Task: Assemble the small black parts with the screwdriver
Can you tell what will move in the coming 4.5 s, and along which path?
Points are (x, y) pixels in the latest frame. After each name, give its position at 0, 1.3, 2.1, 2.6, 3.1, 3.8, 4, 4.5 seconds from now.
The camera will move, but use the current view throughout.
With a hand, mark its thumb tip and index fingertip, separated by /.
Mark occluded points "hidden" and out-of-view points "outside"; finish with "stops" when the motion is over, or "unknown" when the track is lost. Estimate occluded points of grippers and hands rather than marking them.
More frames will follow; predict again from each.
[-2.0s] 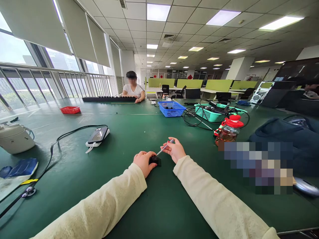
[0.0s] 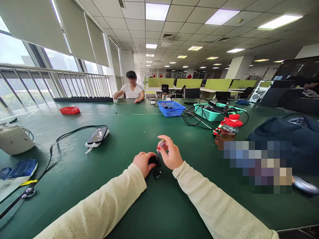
slim silver screwdriver: (160, 149) (157, 152) (155, 153) (154, 153) (156, 151) (158, 147) (170, 142) (171, 142)
left hand: (154, 165)/(155, 156) (154, 164)/(154, 157) (154, 166)/(153, 161) (155, 165)/(154, 159) (153, 163)/(155, 157) (152, 160)/(157, 154) (145, 157)/(152, 148) (159, 173)/(156, 152)
right hand: (159, 146)/(157, 138) (156, 151)/(152, 145) (154, 154)/(147, 150) (155, 152)/(147, 146) (156, 150)/(152, 144) (156, 148)/(156, 139) (173, 138)/(177, 133) (175, 136)/(179, 131)

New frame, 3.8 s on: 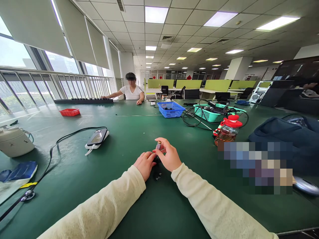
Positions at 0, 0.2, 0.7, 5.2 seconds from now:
slim silver screwdriver: (158, 149) (169, 143) (171, 143) (168, 147)
black plastic housing: (156, 161) (155, 163) (155, 163) (79, 163)
left hand: (152, 162)/(156, 156) (144, 158)/(152, 149) (159, 175)/(156, 154) (80, 161)/(80, 154)
right hand: (156, 149)/(156, 141) (172, 139)/(177, 134) (175, 137)/(179, 133) (169, 141)/(171, 135)

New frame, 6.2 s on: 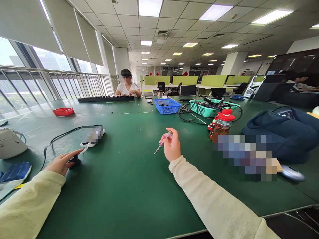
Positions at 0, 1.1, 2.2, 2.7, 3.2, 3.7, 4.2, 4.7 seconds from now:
black plastic housing: (74, 161) (74, 164) (82, 160) (156, 164) (155, 159) stops
left hand: (72, 158)/(81, 150) (72, 162)/(80, 151) (81, 160)/(86, 155) (158, 170)/(160, 164) (155, 164)/(157, 151) (156, 164)/(156, 156) (155, 163)/(158, 154) (154, 161)/(156, 154)
right hand: (164, 136)/(166, 130) (164, 137)/(166, 131) (163, 136)/(166, 130) (161, 134)/(165, 136) (173, 130)/(173, 133) (170, 133)/(169, 135) (167, 130)/(165, 132) (163, 132)/(165, 131)

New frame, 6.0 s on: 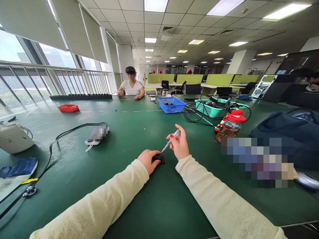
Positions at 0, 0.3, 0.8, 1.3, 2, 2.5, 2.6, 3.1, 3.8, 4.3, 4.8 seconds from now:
slim silver screwdriver: (170, 141) (169, 140) (169, 140) (169, 141) (168, 141) (167, 141) (167, 141) (168, 142) (168, 145) (168, 145) (168, 150)
right hand: (170, 134)/(174, 126) (172, 134)/(174, 124) (171, 133)/(174, 125) (171, 133)/(174, 128) (169, 135)/(173, 128) (169, 135)/(171, 128) (169, 135)/(171, 129) (169, 135)/(172, 131) (170, 139)/(172, 135) (170, 138)/(173, 135) (169, 138)/(170, 134)

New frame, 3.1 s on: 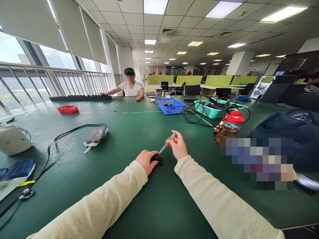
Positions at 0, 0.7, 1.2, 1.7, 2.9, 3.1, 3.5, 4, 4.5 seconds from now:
slim silver screwdriver: (167, 143) (167, 147) (167, 146) (168, 151) (166, 143) (164, 144) (160, 146) stops
right hand: (168, 137)/(171, 132) (169, 140)/(171, 137) (170, 140)/(173, 136) (168, 139)/(169, 135) (168, 139)/(168, 132) (166, 141)/(165, 133) (162, 144)/(158, 134) (164, 143)/(160, 134) (161, 144)/(159, 135)

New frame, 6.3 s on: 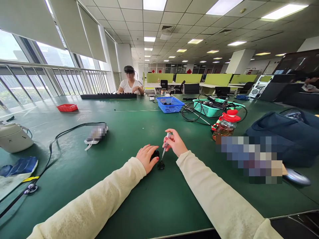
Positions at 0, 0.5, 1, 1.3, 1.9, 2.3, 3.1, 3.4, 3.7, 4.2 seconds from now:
black plastic housing: (156, 155) (157, 158) (115, 162) (80, 157) (77, 156) stops
black plug insert with metal prongs: (161, 165) (159, 164) hidden hidden hidden hidden (70, 163) hidden hidden hidden
left hand: (157, 157)/(158, 147) (160, 165)/(162, 162) (117, 164)/(120, 163) (84, 156)/(87, 156) (78, 148)/(78, 144) (79, 149)/(75, 146) (71, 147)/(72, 147) (72, 149)/(77, 148) (76, 151)/(80, 150) (79, 152)/(81, 150)
right hand: (165, 139)/(166, 132) (171, 135)/(172, 130) (170, 136)/(171, 131) (169, 137)/(170, 131) (169, 137)/(170, 133) (168, 138)/(169, 133) stops

